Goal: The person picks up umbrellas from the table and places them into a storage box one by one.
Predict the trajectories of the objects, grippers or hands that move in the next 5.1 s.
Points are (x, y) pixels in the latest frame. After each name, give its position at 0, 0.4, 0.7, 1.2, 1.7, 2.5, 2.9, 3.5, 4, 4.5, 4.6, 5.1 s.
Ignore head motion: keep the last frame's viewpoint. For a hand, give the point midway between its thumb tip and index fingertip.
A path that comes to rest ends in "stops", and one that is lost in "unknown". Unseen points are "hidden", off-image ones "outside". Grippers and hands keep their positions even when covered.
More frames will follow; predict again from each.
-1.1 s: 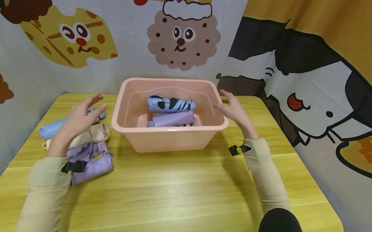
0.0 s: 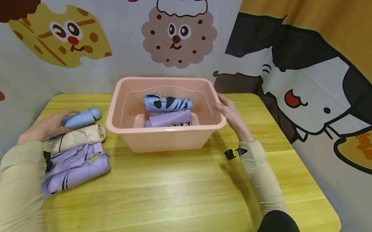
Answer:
plain light blue folded umbrella: (70, 123) (69, 122) (69, 121) (62, 108) (57, 86) (90, 77) (120, 79) (159, 89) (171, 97) (170, 103) (170, 103) (161, 117)
left hand: (74, 121) (74, 122) (74, 120) (68, 109) (68, 89) (103, 81) (127, 83) (160, 94) (174, 101) (173, 105) (173, 105) (157, 96)

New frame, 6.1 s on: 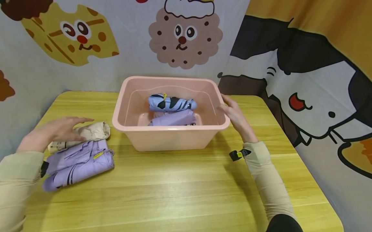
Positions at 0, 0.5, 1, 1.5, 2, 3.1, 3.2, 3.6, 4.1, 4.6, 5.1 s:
beige folded umbrella: (80, 136) (80, 133) (80, 132) (79, 124) (77, 112) (81, 85) (85, 84) (102, 80) (126, 79) (152, 83) (170, 87)
left hand: (90, 129) (90, 131) (88, 130) (88, 124) (85, 114) (96, 89) (98, 88) (113, 86) (135, 83) (158, 88) (175, 92)

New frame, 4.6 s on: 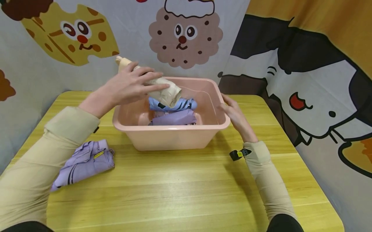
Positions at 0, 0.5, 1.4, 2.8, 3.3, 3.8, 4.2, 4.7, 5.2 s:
beige folded umbrella: (152, 83) (170, 87) (190, 99) (184, 109) (179, 121) stops
left hand: (159, 88) (175, 92) (195, 105) (184, 97) (153, 80) (108, 101) (95, 125) (91, 150) (90, 150)

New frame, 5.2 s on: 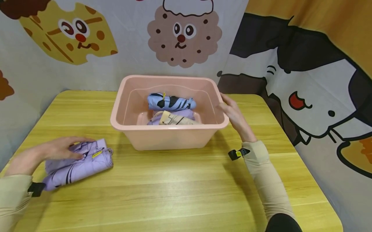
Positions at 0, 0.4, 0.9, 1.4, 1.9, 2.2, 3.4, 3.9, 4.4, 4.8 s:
purple folded umbrella with square handle: (75, 153) (75, 152) (76, 151) (77, 150) (77, 148) (75, 144) (66, 119) (63, 107) (85, 94) (107, 89)
left hand: (89, 150) (89, 146) (88, 149) (89, 148) (88, 146) (87, 143) (79, 121) (76, 108) (100, 100) (122, 97)

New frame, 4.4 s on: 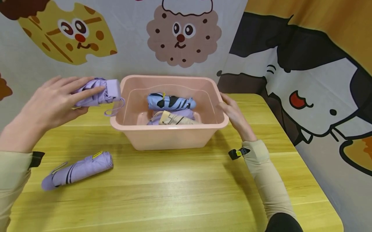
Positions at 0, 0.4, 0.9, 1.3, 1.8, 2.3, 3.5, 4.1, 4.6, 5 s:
purple folded umbrella with square handle: (84, 93) (106, 89) (130, 84) (151, 82) (171, 88) (183, 96) (178, 106) stops
left hand: (99, 100) (121, 96) (139, 90) (157, 90) (176, 95) (188, 102) (173, 97) (121, 108) (104, 140) (101, 165)

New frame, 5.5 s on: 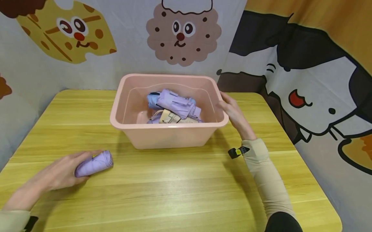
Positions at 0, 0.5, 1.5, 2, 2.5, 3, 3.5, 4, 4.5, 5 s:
purple folded umbrella with black stripes: (78, 169) (79, 168) (60, 143) (62, 127) (69, 108) (80, 92) (114, 83) (148, 79) (168, 84) (177, 92)
left hand: (95, 166) (93, 165) (77, 139) (78, 124) (86, 106) (114, 97) (138, 89) (166, 86) (181, 90) (189, 97)

